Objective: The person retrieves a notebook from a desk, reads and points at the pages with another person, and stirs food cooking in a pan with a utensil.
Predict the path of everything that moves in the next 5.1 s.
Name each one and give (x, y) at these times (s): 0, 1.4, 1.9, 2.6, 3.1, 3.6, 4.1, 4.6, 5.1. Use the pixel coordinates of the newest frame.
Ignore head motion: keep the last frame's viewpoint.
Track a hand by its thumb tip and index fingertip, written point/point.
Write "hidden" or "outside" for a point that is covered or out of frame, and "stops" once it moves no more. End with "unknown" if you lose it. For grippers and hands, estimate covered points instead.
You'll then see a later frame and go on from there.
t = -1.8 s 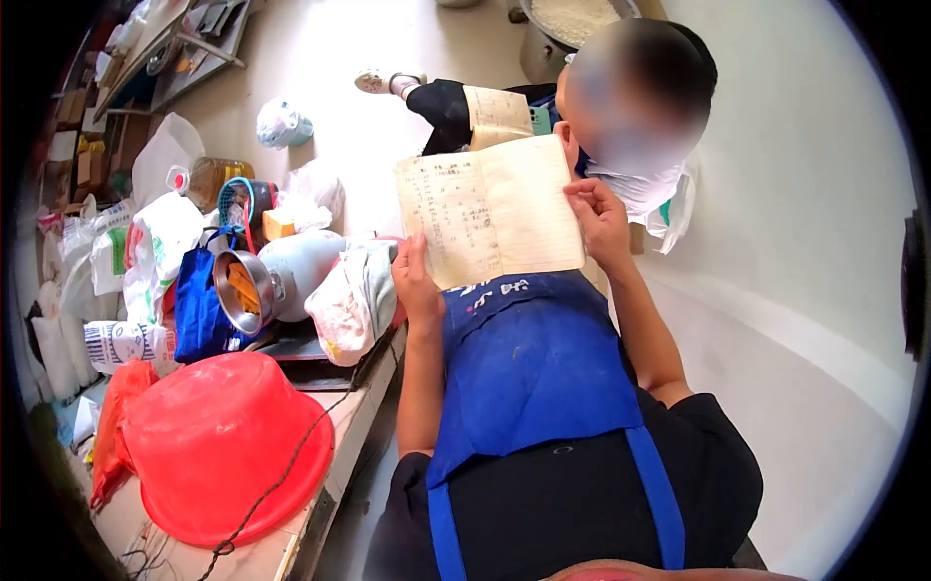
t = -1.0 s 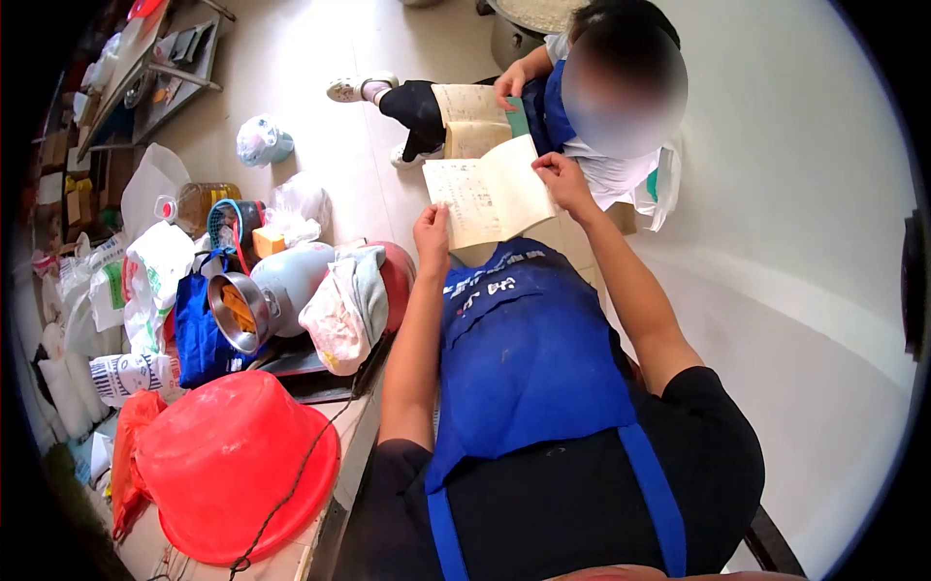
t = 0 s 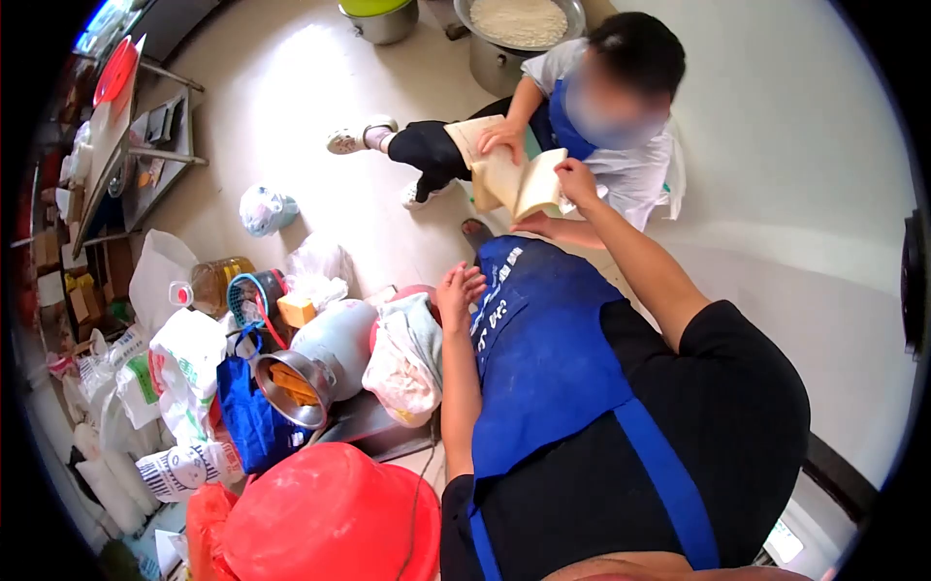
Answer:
left hand: (458, 267)/(463, 263) (189, 117)/(194, 112) (163, 73)/(169, 66) (164, 11)/(166, 11) (163, 12)/(165, 13) (168, 24)/(169, 24) (170, 20)/(171, 21) stops
right hand: (558, 169)/(556, 169) (190, 73)/(196, 74) outside unknown

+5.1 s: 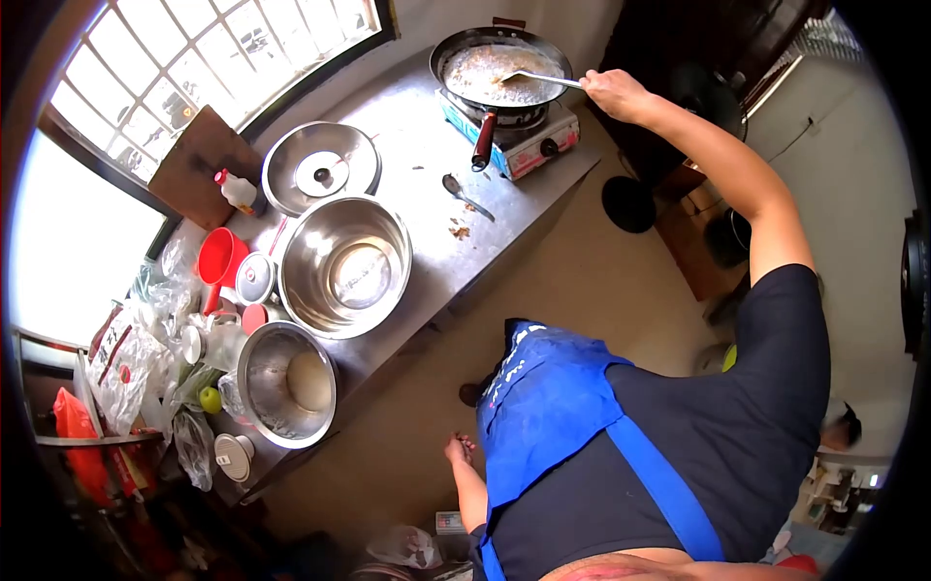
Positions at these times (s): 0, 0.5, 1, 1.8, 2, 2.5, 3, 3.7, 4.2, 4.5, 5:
long metal spatula: (550, 80) (586, 71) (563, 96) (570, 68) (564, 77) (537, 102) (529, 92) (566, 76) (557, 50) (542, 47) (542, 65)
left hand: (454, 430)/(460, 429) (455, 431)/(462, 431) (473, 319)/(474, 314) (498, 145)/(477, 139) (496, 145)/(478, 140) (495, 149)/(481, 145) (494, 149)/(480, 148) (495, 262)/(492, 264) (471, 316)/(472, 319) (463, 325)/(467, 327) (453, 330)/(457, 331)
right hand: (594, 89)/(594, 88) (651, 75)/(633, 65) (605, 108)/(600, 103) (620, 52)/(609, 53) (608, 65)/(597, 67) (568, 118)/(565, 119) (555, 109)/(553, 113) (607, 75)/(598, 84) (594, 58)/(597, 64) (570, 52)/(575, 62) (571, 73)/(575, 86)

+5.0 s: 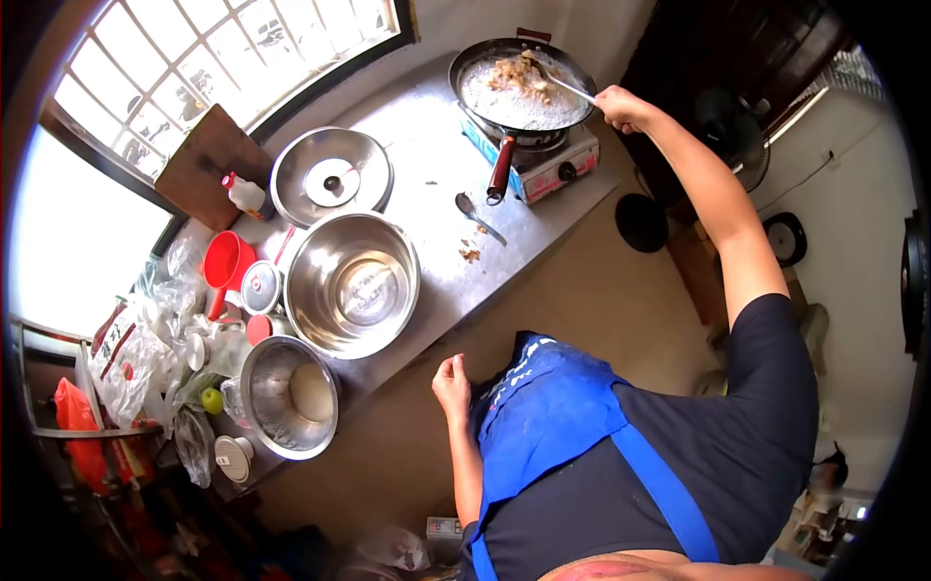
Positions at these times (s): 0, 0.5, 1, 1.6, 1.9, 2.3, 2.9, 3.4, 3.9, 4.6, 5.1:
long metal spatula: (567, 87) (598, 90) (599, 80) (585, 87) (574, 91) (575, 106) (612, 91) (587, 123) (551, 112) (593, 93) (572, 68)
left hand: (457, 357)/(460, 357) (464, 341)/(467, 341) (513, 217)/(470, 186) (514, 182)/(499, 162) (513, 182)/(502, 162) (512, 182)/(498, 163) (512, 181)/(497, 161) (512, 181)/(497, 161) (515, 181)/(500, 160) (515, 175)/(499, 161) (514, 215)/(486, 210)
right hand: (597, 100)/(600, 113) (635, 107)/(637, 121) (625, 96)/(624, 92) (612, 99)/(604, 98) (599, 107)/(595, 104) (618, 128)/(608, 120) (673, 99)/(656, 86) (635, 134)/(627, 131) (575, 130)/(581, 135) (637, 104)/(631, 107) (615, 86)/(611, 79)

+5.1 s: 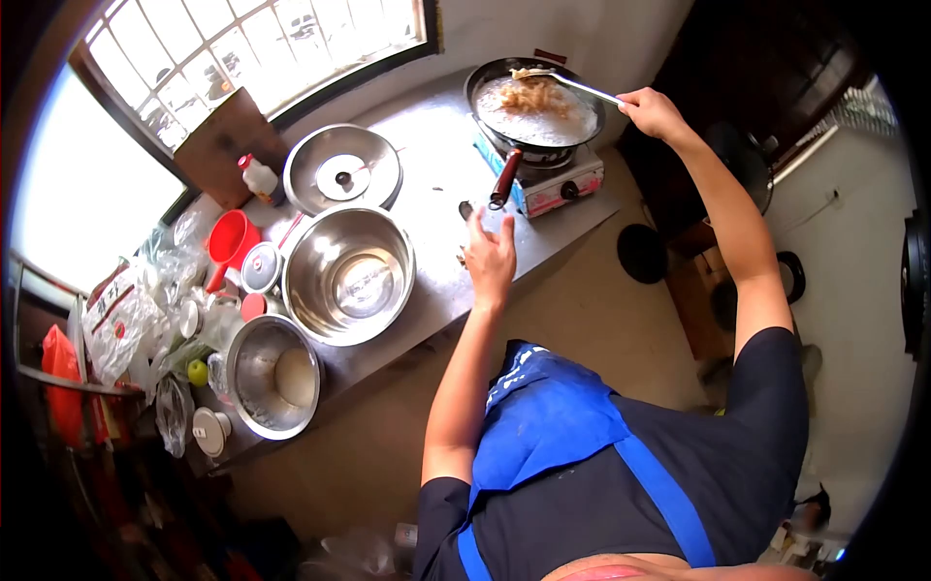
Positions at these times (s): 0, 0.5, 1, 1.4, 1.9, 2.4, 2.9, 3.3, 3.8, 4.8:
long metal spatula: (580, 87) (561, 108) (598, 101) (564, 100) (540, 116) (512, 122) (526, 109) (573, 103) (614, 115) (573, 137)
left hand: (510, 221)/(484, 214) (468, 366)/(465, 369) (447, 440)/(450, 448) (439, 410)/(441, 420) (514, 186)/(482, 170) (511, 179)/(499, 172) (512, 182)/(502, 174) (510, 180)/(499, 172) (511, 181)/(499, 171) (512, 184)/(506, 177)
right hand: (619, 107)/(617, 101) (608, 131)/(599, 118) (652, 106)/(651, 99) (623, 81)/(613, 73) (582, 102)/(586, 103) (533, 137)/(540, 133) (553, 122)/(560, 120) (609, 113)/(608, 113) (659, 133)/(657, 141) (610, 155)/(608, 157)

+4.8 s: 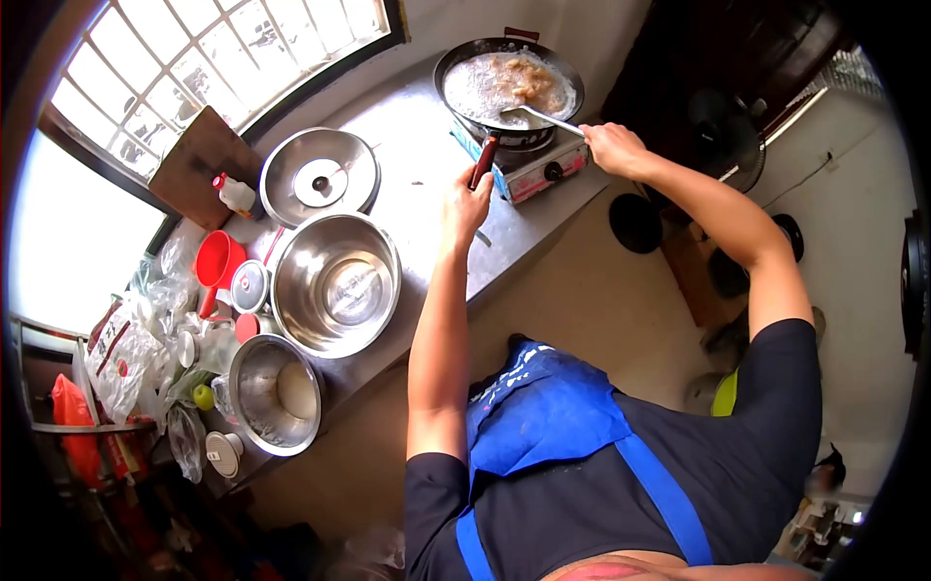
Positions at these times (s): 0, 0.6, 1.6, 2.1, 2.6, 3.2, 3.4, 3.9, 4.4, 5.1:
long metal spatula: (550, 119) (541, 106) (574, 68) (567, 72) (567, 102) (574, 67) (548, 52) (524, 72) (535, 88) (590, 75)
right hand: (591, 136)/(590, 137) (572, 124)/(567, 128) (613, 89)/(609, 85) (598, 88)/(593, 79) (600, 117)/(591, 114) (613, 89)/(607, 79) (583, 69)/(580, 64) (563, 87)/(562, 88) (582, 100)/(575, 98) (654, 82)/(638, 71)

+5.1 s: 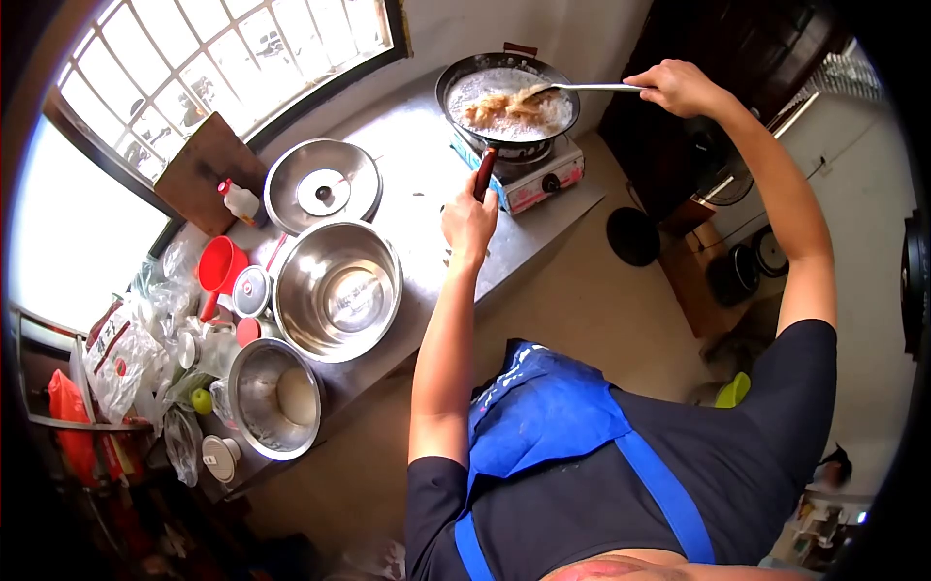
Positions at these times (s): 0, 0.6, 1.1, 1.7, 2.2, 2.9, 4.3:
long metal spatula: (585, 87) (590, 99) (574, 120) (562, 115) (581, 107) (582, 98) (571, 104)
right hand: (645, 92)/(630, 82) (637, 91)/(624, 86) (618, 135)/(609, 127) (605, 141)/(591, 126) (627, 133)/(614, 120) (625, 81)/(624, 82) (603, 123)/(596, 119)

